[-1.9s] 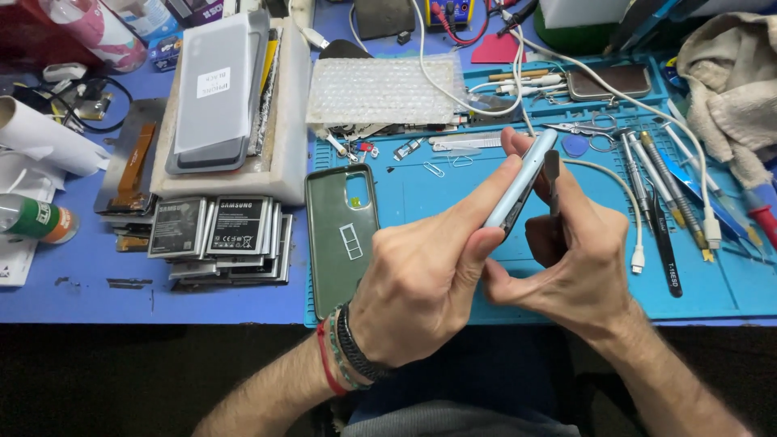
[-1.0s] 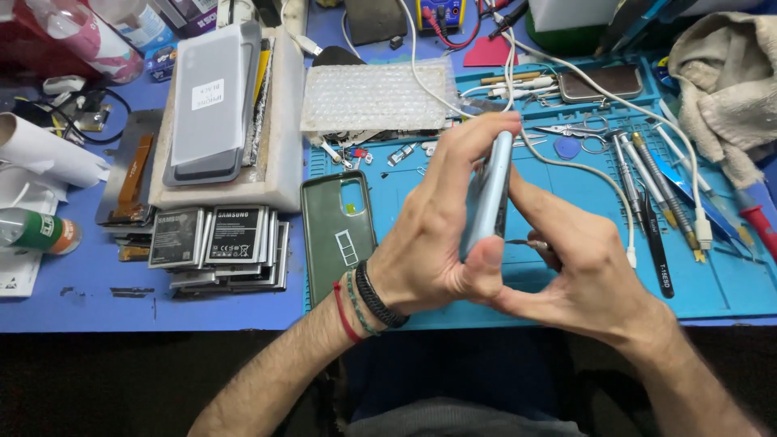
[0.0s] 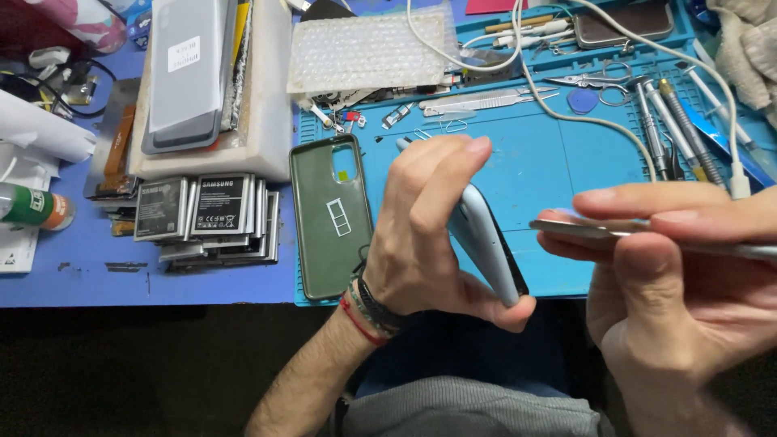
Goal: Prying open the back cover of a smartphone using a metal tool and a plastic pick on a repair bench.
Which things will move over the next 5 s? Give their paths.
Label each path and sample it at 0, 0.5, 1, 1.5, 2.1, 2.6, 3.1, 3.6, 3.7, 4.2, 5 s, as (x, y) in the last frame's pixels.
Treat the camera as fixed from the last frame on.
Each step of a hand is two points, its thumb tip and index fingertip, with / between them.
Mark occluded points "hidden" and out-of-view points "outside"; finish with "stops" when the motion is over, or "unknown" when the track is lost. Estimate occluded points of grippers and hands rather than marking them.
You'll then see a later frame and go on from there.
light blue smartphone: (481, 238) (468, 228) (462, 224) (458, 224) (472, 253) (476, 254) (472, 256) (508, 289) (458, 241) (471, 229) (487, 227)
metal pry spatula: (692, 242) (637, 264) (616, 260) (608, 265) (629, 273) (606, 273) (625, 255) (686, 276) (700, 283) (724, 290) (725, 308)
left hand: (539, 315)/(473, 162) (498, 323)/(471, 149) (480, 323)/(455, 155) (479, 319)/(453, 161) (487, 346)/(475, 192) (486, 339)/(472, 204) (490, 336)/(468, 200) (522, 352)/(506, 245) (520, 367)/(511, 275) (554, 357)/(539, 290) (574, 305)/(564, 300)
right hand: (646, 234)/(647, 219) (573, 229)/(545, 209) (586, 223)/(610, 233) (616, 264)/(571, 210) (592, 240)/(581, 250) (599, 256)/(591, 239) (596, 219)/(592, 239) (617, 258)/(607, 250) (627, 269)/(644, 247) (628, 282)/(671, 281) (644, 305)/(671, 309)

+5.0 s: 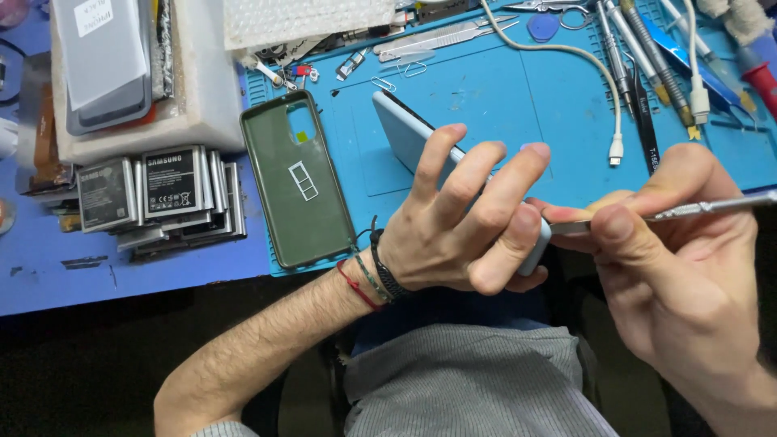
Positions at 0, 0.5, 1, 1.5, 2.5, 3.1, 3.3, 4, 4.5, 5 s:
light blue smartphone: (447, 160) (470, 239) (422, 124) (417, 88) (416, 79) (418, 97) (420, 98) (435, 105) (427, 84) (437, 83)
metal pry spatula: (686, 211) (664, 181) (610, 88) (593, 100) (600, 104) (609, 116) (616, 118) (591, 141) (633, 60) (652, 102)
left hand: (541, 230)/(528, 223) (457, 336)/(497, 171) (354, 130)/(453, 61) (342, 55)/(465, 40) (332, 65)/(470, 66) (340, 96)/(470, 75) (349, 100)/(478, 72) (362, 111)/(477, 80) (355, 96)/(425, 47) (353, 58)/(444, 54)
right hand: (609, 221)/(635, 221) (651, 175)/(694, 156) (657, 70)/(659, 45) (619, 96)/(662, 70) (602, 103)/(584, 93) (613, 132)/(549, 105) (630, 105)/(560, 101) (595, 165)/(550, 79) (619, 36)/(610, 74) (587, 59)/(559, 79)

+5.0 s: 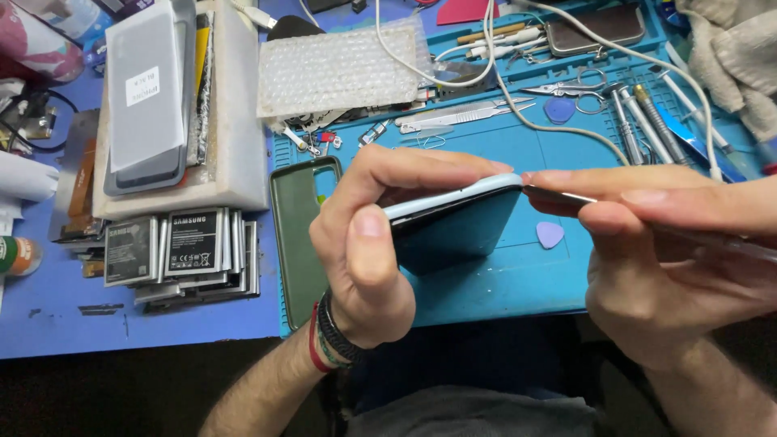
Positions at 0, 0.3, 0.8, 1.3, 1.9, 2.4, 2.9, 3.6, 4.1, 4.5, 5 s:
light blue smartphone: (454, 218) (446, 213) (440, 219) (441, 223) (450, 234) (444, 226) (449, 219) (448, 219) (446, 218) (451, 225) (458, 233)
metal pry spatula: (668, 227) (649, 236) (625, 230) (603, 211) (659, 204) (686, 181) (631, 207) (647, 207) (643, 223) (637, 220) (644, 242)
left hand: (374, 205)/(461, 180) (371, 206)/(459, 185) (366, 213)/(461, 187) (365, 220)/(463, 197) (373, 229)/(466, 200) (366, 213)/(452, 187) (375, 209)/(459, 185) (374, 210)/(461, 188) (373, 212)/(459, 188) (378, 221)/(461, 202) (386, 234)/(463, 212)
right hand: (601, 182)/(572, 186) (594, 194)/(613, 208) (612, 205)/(666, 213) (624, 184)/(610, 219) (615, 181)/(589, 204) (736, 168)/(664, 153) (687, 201)/(619, 176) (668, 208)/(630, 215) (659, 194)/(603, 252) (650, 195)/(590, 232) (671, 190)/(617, 235)

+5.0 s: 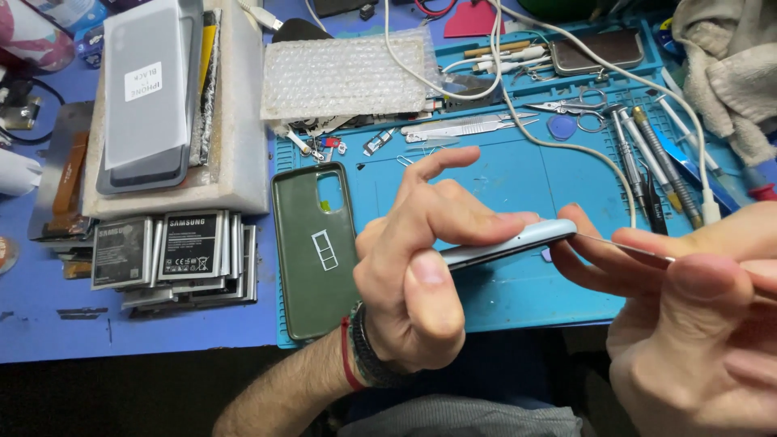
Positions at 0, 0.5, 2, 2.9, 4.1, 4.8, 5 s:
light blue smartphone: (505, 246) (504, 244) (524, 254) (539, 259) (528, 241) (453, 217) (449, 213)
metal pry spatula: (674, 261) (701, 293) (724, 304) (724, 317) (705, 266) (628, 285) (621, 285)
left hand: (434, 245)/(505, 225) (440, 258)/(507, 224) (459, 265)/(522, 235) (474, 266)/(529, 240) (456, 236)/(511, 215) (346, 188)/(392, 179) (345, 187)/(388, 176)
right hand: (709, 212)/(641, 252) (681, 224)/(630, 253) (700, 252)/(633, 270) (709, 272)/(593, 247) (662, 221)/(640, 231) (540, 245)/(566, 246) (534, 244)/(559, 247)

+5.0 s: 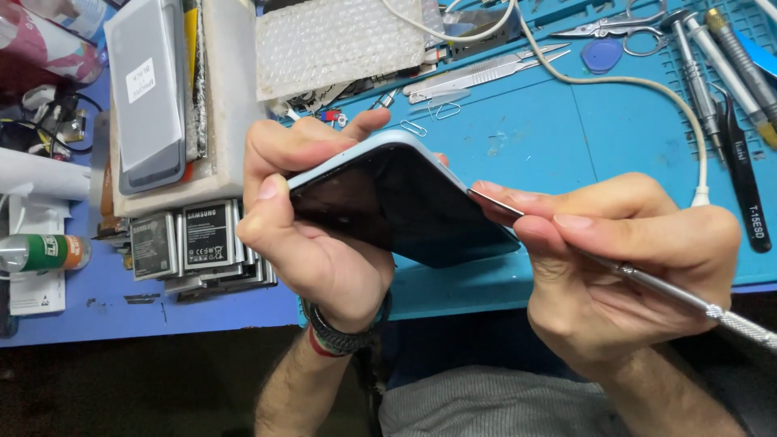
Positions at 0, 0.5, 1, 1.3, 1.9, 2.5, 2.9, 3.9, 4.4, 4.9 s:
light blue smartphone: (404, 200) (403, 199) (405, 211) (398, 214) (400, 214) (407, 212) (471, 246) (413, 228) (372, 230) (369, 243)
metal pry spatula: (637, 274) (626, 310) (615, 350) (613, 352) (622, 334) (629, 336) (692, 310) (639, 229) stops
light purple plastic pick: (583, 215) (583, 215) (583, 215) (583, 215) (583, 215) (583, 215) (583, 215) (570, 215) (590, 212) (487, 208)
left hand: (271, 185)/(326, 166) (282, 179)/(345, 156) (285, 182)/(356, 167) (279, 180)/(345, 166) (281, 184)/(351, 166) (297, 199)/(374, 170) (367, 254)/(454, 222) (299, 199)/(375, 171) (254, 154)/(307, 130) (277, 183)/(324, 169)
right hand: (526, 224)/(556, 228) (521, 229)/(550, 252) (522, 243)/(554, 265) (514, 240)/(540, 263) (534, 240)/(561, 239) (561, 252)/(539, 175) (640, 170)/(648, 192) (572, 225)/(585, 203) (602, 229)/(597, 188) (504, 190)/(522, 149)

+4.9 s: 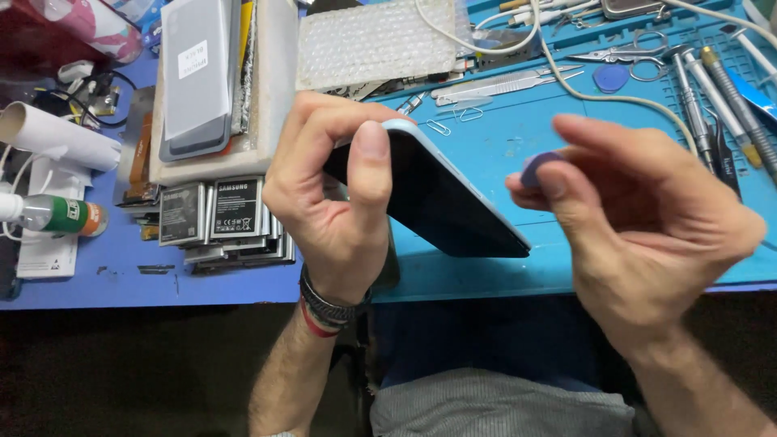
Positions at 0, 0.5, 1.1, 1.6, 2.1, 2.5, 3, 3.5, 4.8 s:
light blue smartphone: (435, 194) (445, 185) (444, 191) (464, 204) (449, 204) (464, 205) (463, 206) (485, 228) (510, 234)
light purple plastic pick: (540, 169) (518, 173) (512, 195) (532, 207) (554, 212) (576, 215) (578, 218) (606, 231) (604, 241)
left hand: (370, 130)/(399, 130) (423, 118)/(427, 128) (420, 122)/(414, 171) (464, 145)/(443, 195) (498, 155)/(474, 194) (522, 162)/(509, 197) (521, 166)/(505, 199) (564, 192)/(549, 210) (576, 187)/(575, 205)
right hand: (546, 165)/(565, 130) (508, 178)/(550, 171) (503, 193)/(534, 198) (517, 203)/(558, 219) (543, 211)/(590, 226) (554, 214)/(596, 226) (560, 217)/(605, 236) (594, 217)/(653, 262) (582, 231)/(620, 247)

